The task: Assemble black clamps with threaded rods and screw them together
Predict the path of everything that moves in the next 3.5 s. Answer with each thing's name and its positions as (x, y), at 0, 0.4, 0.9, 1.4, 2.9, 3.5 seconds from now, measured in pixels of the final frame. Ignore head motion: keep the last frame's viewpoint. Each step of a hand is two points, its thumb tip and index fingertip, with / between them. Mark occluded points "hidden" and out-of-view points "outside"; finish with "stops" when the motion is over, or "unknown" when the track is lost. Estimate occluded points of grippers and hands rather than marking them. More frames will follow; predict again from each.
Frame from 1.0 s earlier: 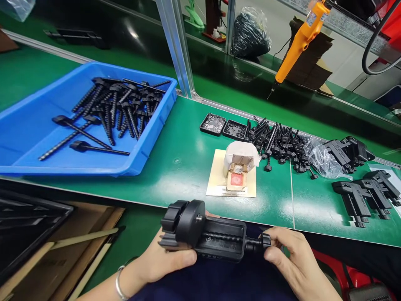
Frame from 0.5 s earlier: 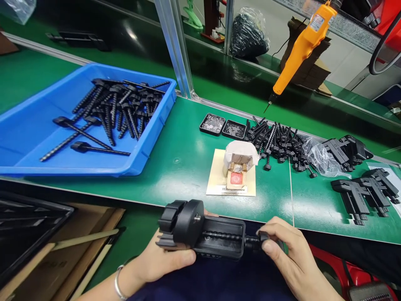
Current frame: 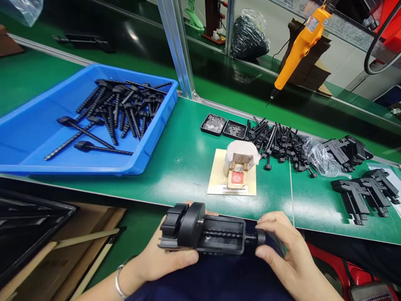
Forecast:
black threaded rod with knob: (246, 237) (245, 236) (244, 235) (242, 235) (233, 227) (234, 230)
right hand: (259, 247)/(258, 233) (255, 248)/(255, 232) (255, 249)/(253, 231) (253, 247)/(252, 230) (253, 237)/(246, 228) (250, 234)/(243, 230)

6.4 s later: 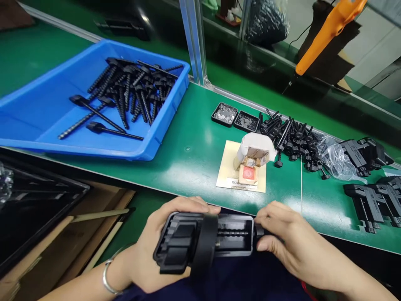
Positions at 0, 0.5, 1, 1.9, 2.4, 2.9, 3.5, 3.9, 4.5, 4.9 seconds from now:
black plastic clamp: (206, 238) (205, 201) (293, 174) (272, 158) (263, 156) (258, 157) (262, 164) (262, 165) (264, 159) (265, 159)
left hand: (200, 267)/(205, 214) (205, 211)/(209, 179) (223, 175)/(231, 145) (261, 179)/(266, 146) (257, 177)/(256, 153) (255, 173)/(257, 143) (252, 167)/(257, 149) stops
right hand: (256, 243)/(258, 246) (237, 227)/(237, 207) (272, 178)/(333, 122) (277, 156)/(282, 132) (215, 118)/(219, 119) (217, 108)/(220, 111) (278, 133)/(272, 134) (283, 148)/(263, 134) (234, 122)/(237, 122) (238, 122)/(241, 124)

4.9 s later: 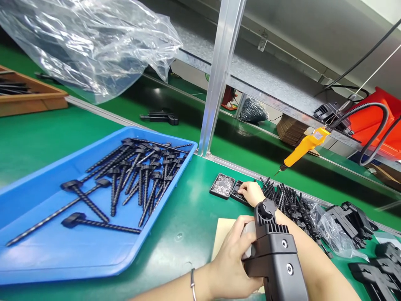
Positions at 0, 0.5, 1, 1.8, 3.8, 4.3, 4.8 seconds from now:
black plastic clamp: (277, 255) (277, 257) (279, 256) (280, 262) (279, 264) (280, 266) (279, 260)
orange electric screwdriver: (305, 147) (305, 147) (305, 147) (305, 147) hidden hidden (377, 225)
left hand: (264, 269)/(270, 244) (264, 266)/(271, 242) (265, 265)/(270, 243) (266, 262)/(270, 243) (257, 259)/(268, 243) (259, 257)/(270, 244) (262, 260)/(271, 244)
right hand: (237, 190)/(240, 191) (243, 178)/(245, 184) (287, 242)/(294, 247) (281, 239)/(288, 252) unknown

